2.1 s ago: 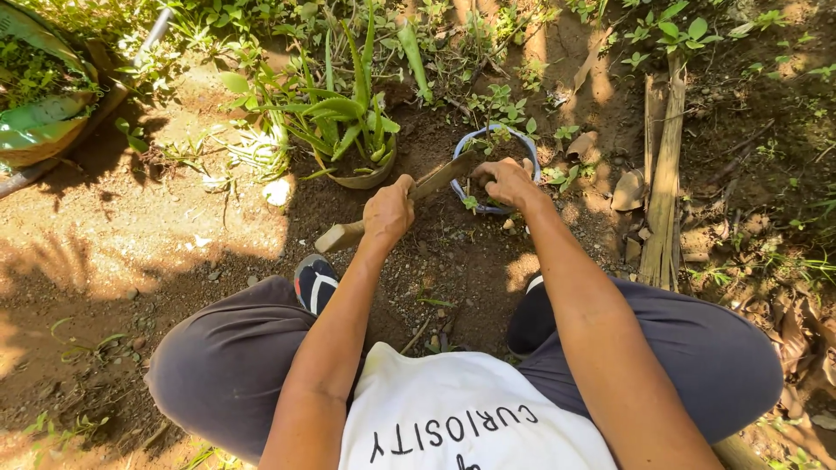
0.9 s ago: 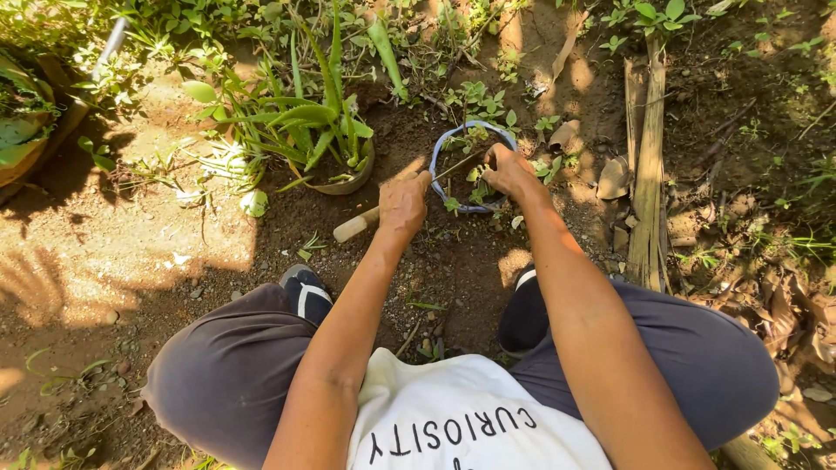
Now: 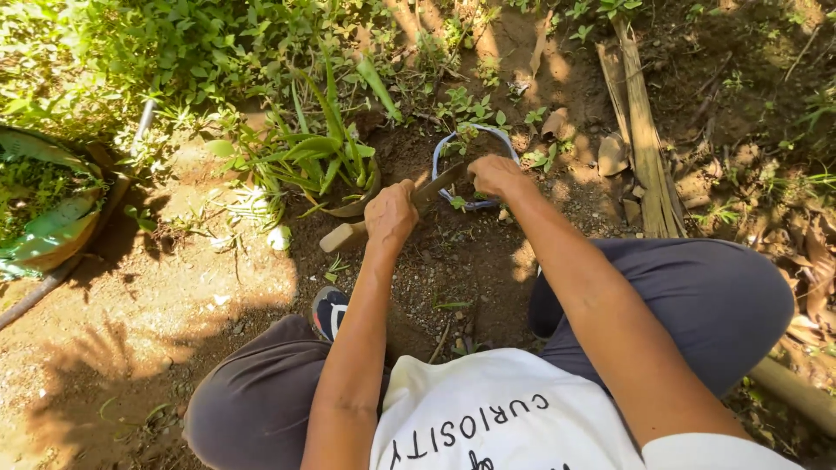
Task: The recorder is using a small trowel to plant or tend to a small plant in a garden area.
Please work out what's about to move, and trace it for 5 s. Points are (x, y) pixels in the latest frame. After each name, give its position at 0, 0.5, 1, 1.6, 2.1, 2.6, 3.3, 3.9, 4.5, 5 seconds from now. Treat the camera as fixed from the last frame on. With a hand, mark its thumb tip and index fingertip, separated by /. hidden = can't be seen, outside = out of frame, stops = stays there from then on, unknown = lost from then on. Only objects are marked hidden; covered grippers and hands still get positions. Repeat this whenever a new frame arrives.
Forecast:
left hand: (408, 197)/(412, 196) (406, 202)/(408, 196) (404, 201)/(408, 195) (415, 200)/(419, 194) (411, 199)/(417, 193) (410, 202)/(414, 197) (406, 206)/(410, 198) (402, 204)/(405, 197) (403, 197)/(406, 191) (402, 191)/(404, 180)
right hand: (486, 180)/(472, 179) (478, 185)/(476, 188) (480, 166)/(482, 158) (497, 164)/(503, 165) (502, 182)/(502, 184) (491, 188)/(481, 186) (516, 162)/(506, 153) (514, 200)/(517, 202) (500, 146)/(503, 156) (499, 152)/(486, 148)

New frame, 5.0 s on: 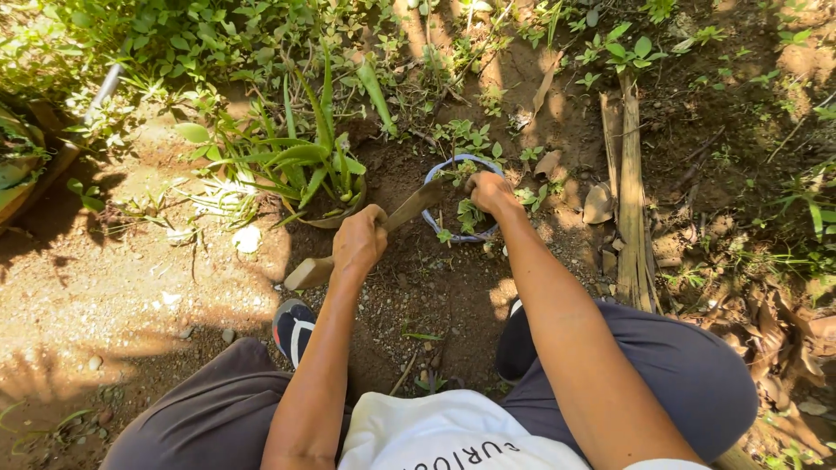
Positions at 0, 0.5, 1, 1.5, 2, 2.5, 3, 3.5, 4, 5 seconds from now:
wooden-handled garden knife: (366, 231) (366, 236) (366, 235) (365, 237) (363, 236) (365, 235) (360, 244) (360, 245) (361, 249) (373, 246)
left hand: (378, 227)/(382, 216) (379, 228)/(383, 218) (379, 227)/(382, 219) (377, 227)/(380, 218) (375, 228)/(378, 216) (372, 228)/(376, 214) (368, 235)/(370, 224) (369, 240)/(371, 229) (369, 241)/(369, 229) (380, 252)/(371, 243)
right hand: (481, 194)/(469, 187) (483, 189)/(471, 179) (477, 185)/(470, 181) (476, 208)/(451, 201) (444, 209)/(447, 192) (454, 221)/(444, 215) (460, 214)/(450, 206) (468, 219)/(451, 203) (467, 203)/(466, 197) (474, 172)/(473, 158)

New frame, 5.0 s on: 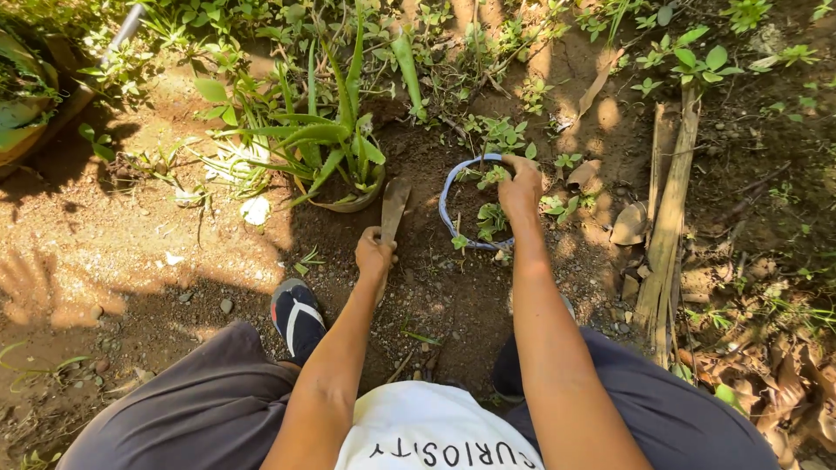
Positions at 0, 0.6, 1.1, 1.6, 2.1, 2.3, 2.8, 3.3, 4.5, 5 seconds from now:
wooden-handled garden knife: (387, 235) (377, 259) (380, 251) (379, 227) (384, 211) (389, 216) (392, 213) (394, 215) (394, 209) (390, 217)
left hand: (394, 243)/(385, 232) (392, 253)/(380, 232) (391, 249)/(377, 228) (389, 225)/(376, 204) (396, 206)/(383, 183) (402, 210)/(392, 186) (404, 208)/(394, 186) (404, 209)/(394, 186) (401, 205)/(393, 182) (402, 213)/(395, 189)

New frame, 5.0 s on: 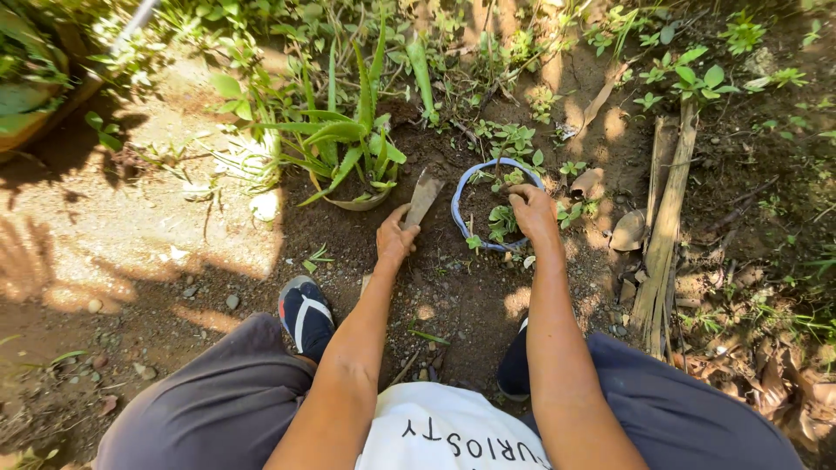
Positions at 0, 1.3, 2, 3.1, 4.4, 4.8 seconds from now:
wooden-handled garden knife: (404, 231) (393, 271) (400, 280) (352, 288) (293, 262) (301, 258)
left hand: (417, 228)/(408, 204) (425, 280)/(424, 244) (426, 291)/(427, 254) (377, 291)/(373, 257) (307, 238)/(307, 221) (316, 241)/(314, 224)
right hand: (511, 195)/(511, 187) (483, 240)/(483, 223) (481, 241)/(488, 231) (474, 253)/(478, 249) (407, 249)/(408, 229) (407, 245)/(409, 215)

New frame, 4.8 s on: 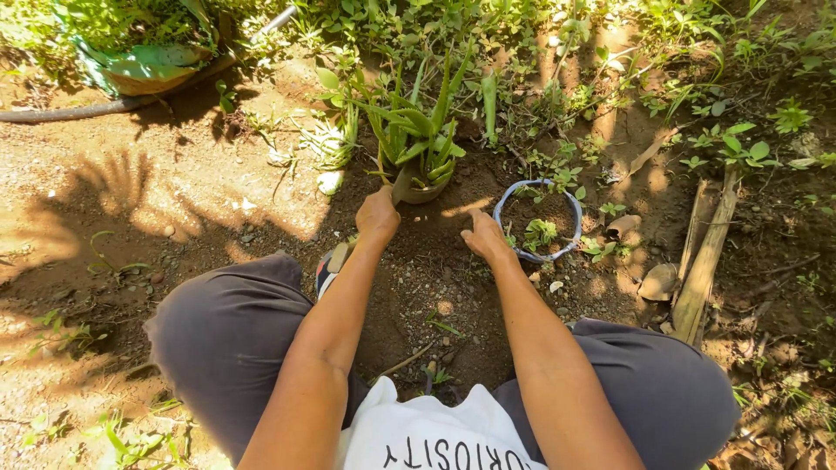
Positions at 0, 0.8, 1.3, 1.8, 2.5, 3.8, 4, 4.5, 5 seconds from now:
wooden-handled garden knife: (372, 218) (399, 207) (396, 211) (389, 210) (386, 210) (370, 230) stops
left hand: (389, 206)/(390, 193) (412, 202)/(405, 178) (407, 205)/(401, 182) (395, 199)/(399, 176) (390, 205)/(396, 183) (369, 231)/(374, 204) stops
right hand: (463, 233)/(471, 209) (461, 233)/(467, 210) (452, 239)/(457, 218) (459, 239)/(464, 219) (455, 243)/(459, 226) (449, 248)/(452, 236) (450, 249)/(451, 235) (452, 247)/(458, 221) (448, 253)/(451, 237)

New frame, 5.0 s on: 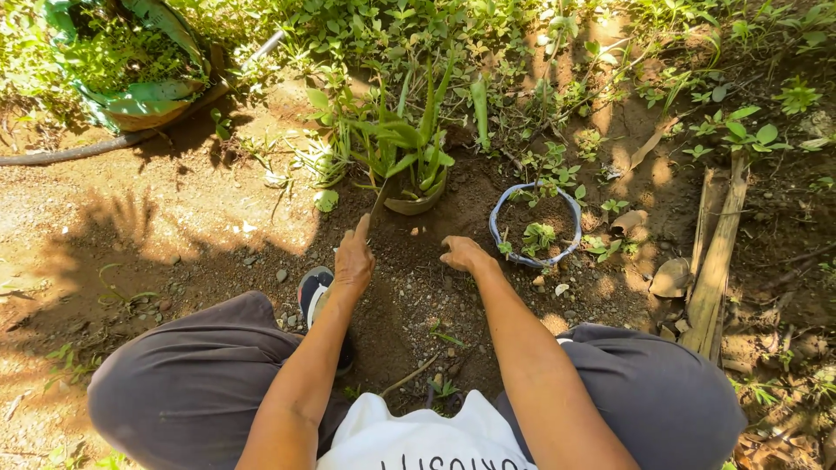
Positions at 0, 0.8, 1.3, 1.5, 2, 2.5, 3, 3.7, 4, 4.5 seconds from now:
wooden-handled garden knife: (363, 238) (374, 231) (390, 233) (392, 225) (389, 245) (374, 247) (390, 290) (422, 282) (425, 266) (438, 249)
left hand: (363, 248)/(363, 215) (372, 240)/(374, 212) (395, 232)/(388, 199) (395, 222)/(388, 191) (389, 240)/(393, 216) (374, 249)/(374, 227) (394, 280)/(393, 285) (429, 268)/(431, 267) (431, 256)/(432, 256) (442, 229)/(442, 229)
right hand: (443, 259)/(445, 243) (446, 248)/(450, 232) (443, 249)/(446, 236) (447, 251)/(449, 238) (444, 250)/(448, 237) (450, 249)/(460, 217) (458, 253)/(462, 225) (452, 255)/(457, 236) (465, 259)/(474, 232) (474, 268)/(485, 243)

